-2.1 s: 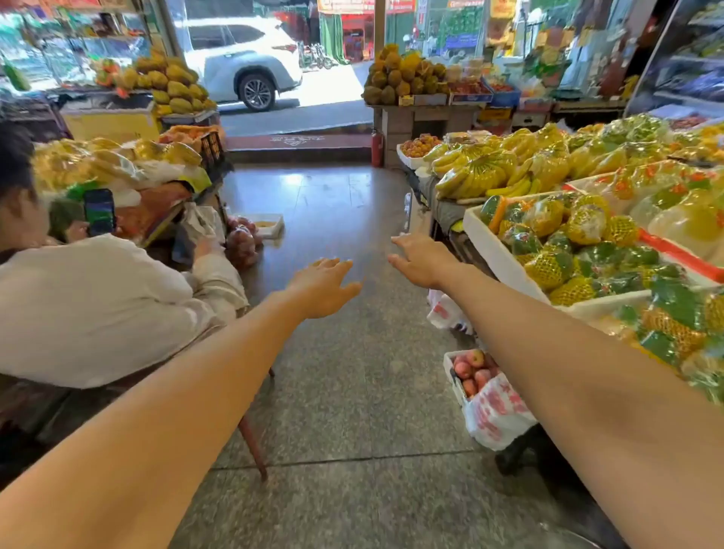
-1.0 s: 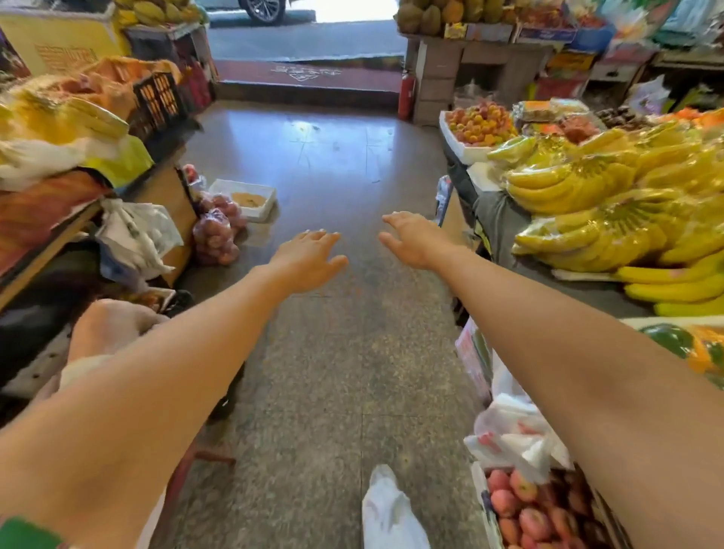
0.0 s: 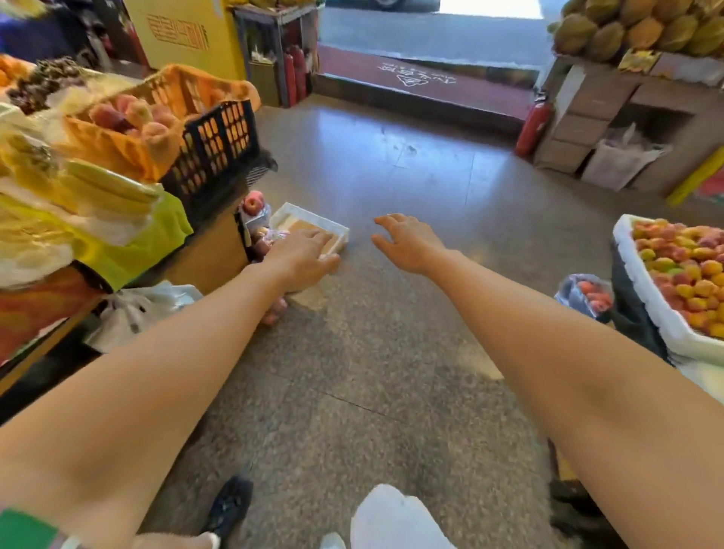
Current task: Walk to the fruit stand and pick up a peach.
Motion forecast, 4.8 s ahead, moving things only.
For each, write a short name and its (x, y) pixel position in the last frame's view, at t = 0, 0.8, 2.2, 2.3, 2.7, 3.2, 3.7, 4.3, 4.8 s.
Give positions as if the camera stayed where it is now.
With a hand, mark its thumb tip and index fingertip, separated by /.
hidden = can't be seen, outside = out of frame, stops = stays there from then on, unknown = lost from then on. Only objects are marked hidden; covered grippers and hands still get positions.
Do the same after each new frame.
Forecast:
red-pink peach: hidden (132, 105) (132, 105) (132, 105) (132, 106) (134, 60) (157, 56) (189, 71) (221, 70)
small red-yellow peach: hidden hidden hidden hidden (106, 109) (99, 49) (130, 52) (163, 81) (214, 110)
left hand: (338, 254)/(331, 231) (264, 100)/(256, 89) (120, 88)/(111, 94) (120, 100)/(107, 103) (123, 116)/(102, 108) (106, 53)/(101, 55) (135, 53)/(135, 54) (168, 88)/(168, 82) (212, 118)/(217, 112)
right hand: (374, 234)/(377, 218) (280, 92)/(279, 87) (142, 90)/(135, 92) (135, 96)/(127, 95) (134, 114)/(123, 107) (143, 66)/(126, 65) (168, 66)/(150, 55) (195, 77)/(182, 73) (226, 76)/(218, 71)

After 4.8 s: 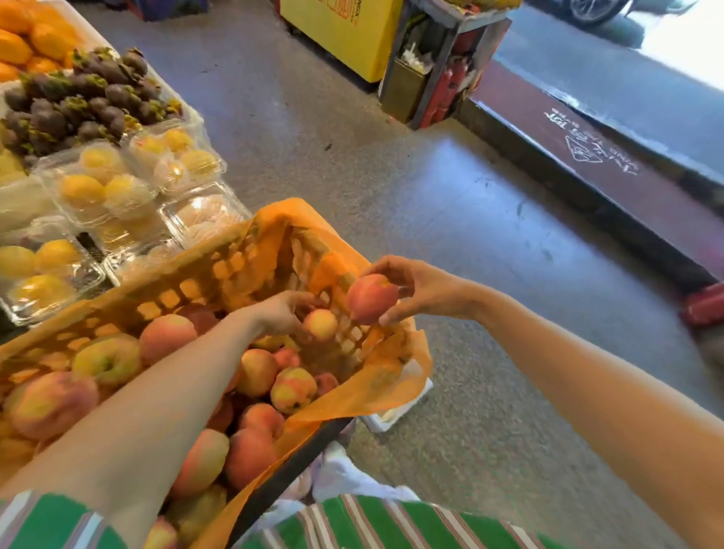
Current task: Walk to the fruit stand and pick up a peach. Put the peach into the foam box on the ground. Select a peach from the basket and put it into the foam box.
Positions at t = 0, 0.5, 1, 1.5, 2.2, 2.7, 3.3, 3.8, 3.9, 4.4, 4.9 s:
red-pink peach: (372, 298) (372, 298) (398, 297) (532, 314) (414, 373) (389, 385) (381, 393) stops
small red-yellow peach: (320, 325) (326, 351) stops
blemished yellow-pink peach: (117, 488) (117, 488) (117, 488) (117, 488) (117, 488) (117, 488) (117, 488) (117, 488) (117, 488) (117, 488) (108, 470)
left hand: (310, 342)/(326, 311) (321, 355)/(326, 335) (388, 294)/(381, 290) (550, 327)/(522, 302) (424, 372)/(414, 367) (396, 387)/(390, 378) (435, 364)/(437, 362) (496, 349)/(491, 331) (476, 373)/(458, 343) (362, 454)/(345, 424) (175, 459)/(124, 429)
right hand: (379, 321)/(365, 279) (377, 323)/(366, 280) (392, 326)/(389, 277) (532, 345)/(524, 297) (440, 372)/(439, 364) (417, 386)/(422, 368) (452, 363)/(444, 360) (490, 326)/(473, 310) (483, 342)/(455, 316) (385, 365)/(387, 371) (255, 388)/(248, 361)

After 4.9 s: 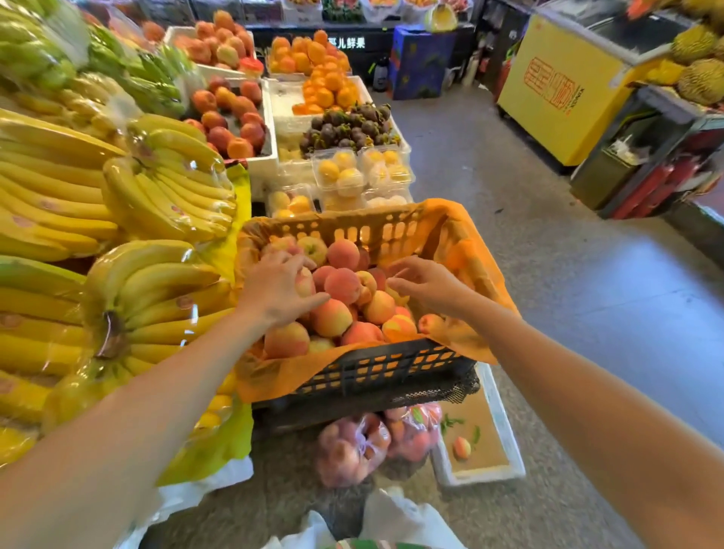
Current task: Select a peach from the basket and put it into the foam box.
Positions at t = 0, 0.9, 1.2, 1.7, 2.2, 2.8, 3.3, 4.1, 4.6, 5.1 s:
blemished yellow-pink peach: (299, 283) (273, 254) (307, 243) (346, 246) (401, 230) (502, 267) (501, 270) (639, 373) (546, 442) (485, 441)
reddish peach: hidden hidden (273, 242) (284, 237) (355, 219) (435, 295) (432, 308) stops
left hand: (329, 294)/(313, 269) (287, 276)/(271, 237) (296, 258)/(293, 227) (303, 246)/(295, 228) (366, 225)/(373, 211) (446, 310)/(437, 296) (439, 302)/(435, 294) (650, 389)/(634, 360) (566, 450)/(542, 434) (494, 451)/(484, 436)
right hand: (386, 282)/(387, 272) (285, 246)/(282, 240) (302, 262)/(303, 231) (332, 264)/(342, 236) (390, 251)/(398, 217) (494, 283)/(499, 263) (495, 286)/(498, 262) (631, 394)/(640, 357) (587, 472)/(581, 460) (513, 459)/(517, 450)

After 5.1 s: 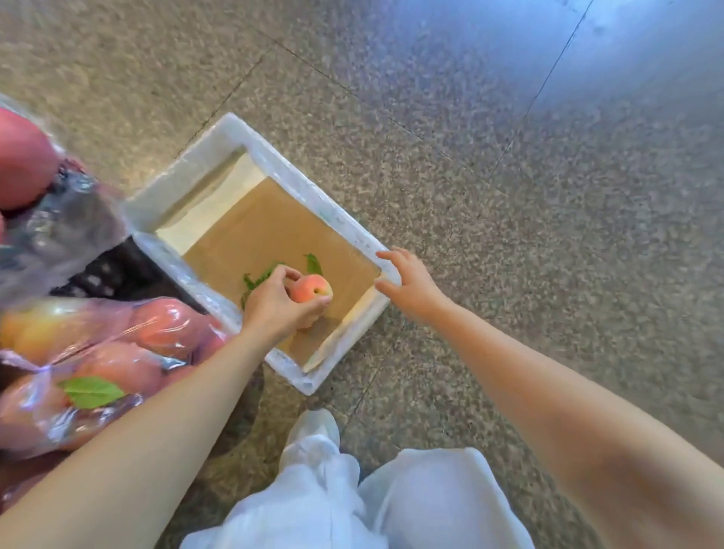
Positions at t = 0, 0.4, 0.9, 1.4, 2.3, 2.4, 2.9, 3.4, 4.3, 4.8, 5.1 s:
blemished yellow-pink peach: (310, 291) (332, 287) (336, 296) stops
left hand: (334, 296)/(306, 280) (343, 292)/(325, 273) (352, 284)/(354, 273) unknown
right hand: (376, 278)/(377, 252) (374, 277)/(379, 249) (395, 274)/(375, 263) unknown

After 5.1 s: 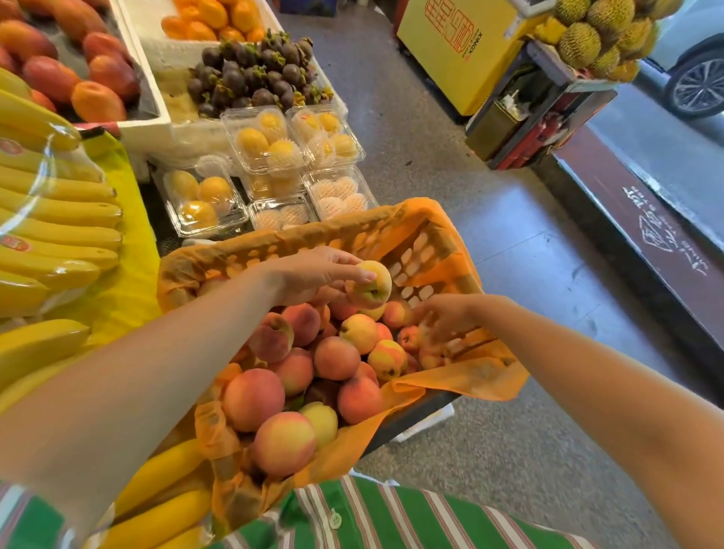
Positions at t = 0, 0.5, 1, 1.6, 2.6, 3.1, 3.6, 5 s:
yellow peach with red blush: (369, 284) (396, 290) (421, 328) hidden hidden hidden hidden hidden
pink peach: (336, 358) (336, 358) (336, 358) (334, 356) (326, 316) (332, 299) (355, 312) (406, 281)
red peach: (359, 400) (359, 400) (359, 400) (359, 400) (360, 396) (383, 357) (418, 345) (428, 359)
left hand: (375, 278)/(379, 276) (382, 266)/(377, 267) (324, 263)/(327, 219) (290, 353)/(291, 321) (336, 330)/(325, 317) (327, 309)/(324, 308) (374, 307)/(384, 303) (421, 290)/(403, 272)
right hand: (429, 345)/(405, 325) (398, 296)/(386, 271) (431, 331)/(406, 308) (332, 364)/(329, 337) (357, 402)/(343, 377) (385, 345)/(383, 364) (428, 365)/(396, 326) (452, 299)/(454, 262)

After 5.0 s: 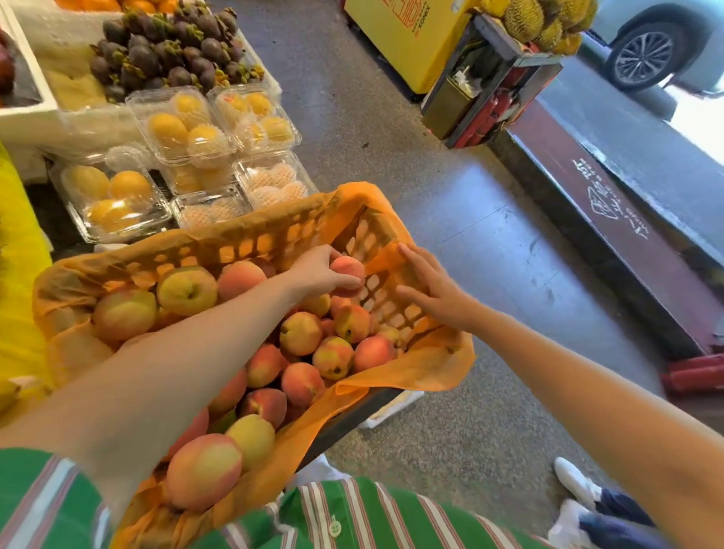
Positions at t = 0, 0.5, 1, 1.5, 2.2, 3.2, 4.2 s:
red and yellow-green peach with dark spot: (188, 358) (188, 358) (188, 358) (188, 358) (195, 346) (245, 290) (252, 293)
red-orange peach: hidden hidden hidden hidden hidden (319, 306) (335, 309)
left hand: (362, 282)/(344, 264) (350, 280)/(333, 261) (342, 282)/(341, 277) (237, 314)/(233, 294) (224, 368)/(235, 317) (266, 313)/(247, 266) (264, 321)/(263, 267)
right hand: (395, 289)/(396, 249) (389, 297)/(400, 243) (389, 293)/(398, 243) (317, 343)/(305, 323) (342, 373)/(325, 338) (311, 334)/(309, 309) (332, 309)/(310, 299)

